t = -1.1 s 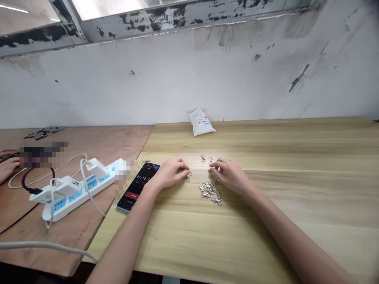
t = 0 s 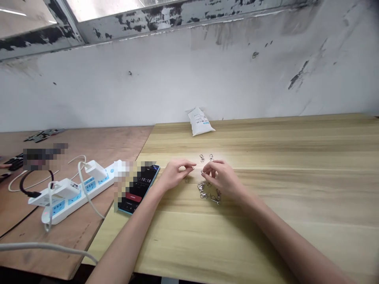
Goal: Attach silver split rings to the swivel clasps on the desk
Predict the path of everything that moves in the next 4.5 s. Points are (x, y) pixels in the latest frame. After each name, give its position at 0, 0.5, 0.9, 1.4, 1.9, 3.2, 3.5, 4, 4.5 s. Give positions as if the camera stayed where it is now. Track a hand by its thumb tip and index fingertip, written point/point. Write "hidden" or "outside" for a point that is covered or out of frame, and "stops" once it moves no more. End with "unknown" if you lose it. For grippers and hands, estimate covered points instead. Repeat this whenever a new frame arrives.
silver swivel clasp: (203, 173) (200, 170) (198, 171) (198, 170) (199, 168) (201, 165) (201, 164) (198, 165) (199, 168)
right hand: (204, 173)/(205, 176) (203, 169)/(201, 170) (200, 172)/(197, 174) (199, 171)/(195, 171) (202, 169)/(198, 169) (207, 165)/(204, 166) (208, 165)/(204, 166) (203, 168)/(199, 171) (200, 172)/(201, 177)

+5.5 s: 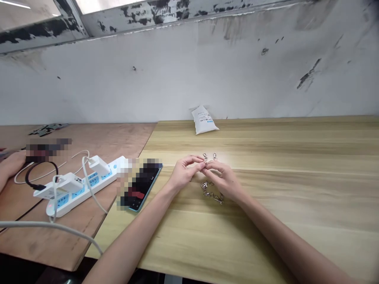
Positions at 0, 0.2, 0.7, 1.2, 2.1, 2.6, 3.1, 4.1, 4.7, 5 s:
silver swivel clasp: hidden hidden hidden (203, 184) (201, 169) (201, 167) (201, 166) (204, 166) (202, 163) (204, 162)
silver split ring: (204, 163) (200, 163) (191, 167) hidden hidden hidden hidden hidden hidden hidden
silver split ring: hidden hidden hidden hidden (198, 169) (197, 168) (199, 167) (202, 167) (200, 161) (203, 161)
left hand: (204, 163)/(203, 165) (199, 163)/(200, 164) (192, 168)/(192, 168) (191, 180)/(192, 180) (197, 168)/(200, 169) (198, 167)/(200, 167) (200, 168)/(200, 167) (204, 168)/(205, 169) (199, 162)/(200, 163) (200, 162)/(202, 163)
right hand: (203, 169)/(202, 175) (209, 165)/(207, 174) (212, 168)/(212, 174) (209, 184)/(204, 186) (205, 170)/(203, 172) (204, 170)/(201, 170) (205, 168)/(203, 169) (208, 167)/(206, 169) (205, 167)/(207, 164) (206, 165)/(205, 168)

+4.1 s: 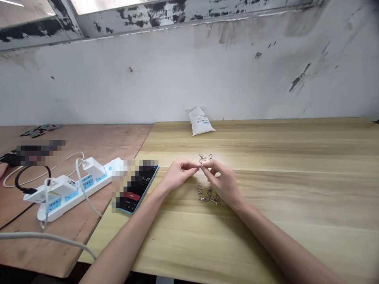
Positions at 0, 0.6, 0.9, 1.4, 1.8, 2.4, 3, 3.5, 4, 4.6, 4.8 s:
silver swivel clasp: hidden hidden hidden hidden hidden hidden hidden hidden (198, 189) (196, 183) (197, 170)
silver split ring: (198, 167) (196, 162) (199, 161) (200, 162) (201, 163) (199, 163) (196, 166) (181, 170) hidden hidden hidden
left hand: (200, 169)/(201, 169) (195, 162)/(196, 163) (196, 162)/(198, 164) (199, 164)/(201, 164) (202, 165)/(203, 165) (201, 164)/(198, 161) (196, 167)/(196, 168) (183, 170)/(182, 170) (185, 172)/(184, 174) (191, 170)/(193, 168) (197, 171)/(197, 171)
right hand: (204, 167)/(202, 169) (201, 167)/(203, 165) (202, 165)/(201, 168) (202, 164)/(204, 168) (204, 163)/(204, 167) (200, 167)/(199, 172) (204, 169)/(204, 186) (208, 174)/(206, 178) (200, 186)/(195, 190) (198, 183)/(196, 184) (198, 177)/(196, 176)

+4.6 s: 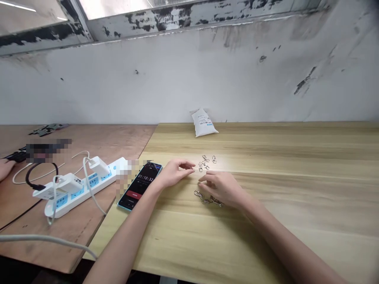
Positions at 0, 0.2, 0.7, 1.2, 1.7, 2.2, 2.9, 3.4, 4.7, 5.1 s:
silver swivel clasp: (200, 183) (201, 171) (202, 171) (203, 169) (203, 166) (206, 165) (206, 174) (202, 178) hidden hidden
silver split ring: hidden hidden hidden (201, 170) (201, 168) (197, 164) (193, 170) (192, 171) hidden hidden
left hand: (195, 170)/(196, 168) (201, 172)/(201, 171) (202, 173)/(204, 172) (202, 172)/(203, 171) (202, 169)/(202, 169) (199, 167)/(197, 167) (193, 171)/(196, 169) (192, 169)/(194, 170) (197, 170)/(197, 170) (198, 169)/(197, 171)
right hand: (201, 183)/(199, 184) (201, 177)/(199, 176) (200, 173)/(200, 176) (203, 170)/(205, 175) (204, 167)/(205, 171) (206, 167)/(207, 171) (208, 176)/(208, 180) (205, 180)/(204, 182) (208, 191)/(206, 193) (207, 193)/(209, 195)

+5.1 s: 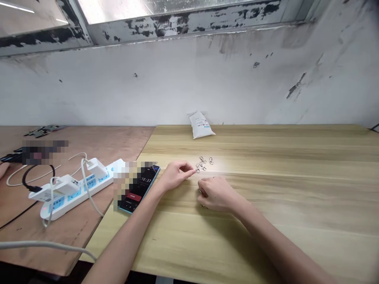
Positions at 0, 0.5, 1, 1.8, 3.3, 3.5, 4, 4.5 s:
silver swivel clasp: (200, 189) (204, 167) (201, 169) (200, 169) hidden (211, 166) stops
silver swivel clasp: hidden hidden hidden hidden hidden hidden (220, 182) (210, 175)
silver split ring: hidden hidden (197, 170) (199, 170) (189, 172) hidden hidden hidden
left hand: (196, 171)/(195, 173) (197, 170)/(194, 171) (198, 171)/(196, 172) (201, 171)/(200, 169) (189, 169)/(188, 165) (190, 172)/(189, 173) (192, 168)/(192, 169) (195, 171)/(196, 171)
right hand: (204, 195)/(206, 197) (205, 167)/(205, 167) (204, 167)/(203, 169) (199, 173)/(195, 172) unknown

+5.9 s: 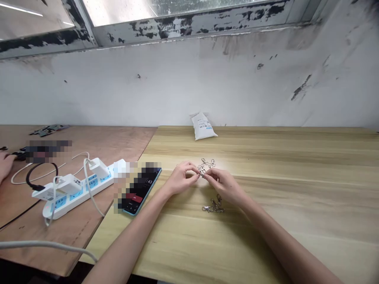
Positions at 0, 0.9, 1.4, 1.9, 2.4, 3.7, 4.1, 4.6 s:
left hand: (199, 175)/(201, 176) (199, 173)/(200, 174) (202, 171)/(203, 175) (203, 173)/(204, 174) (200, 169)/(199, 170) (202, 168)/(204, 168) (201, 168)/(201, 170) (199, 173)/(199, 175)

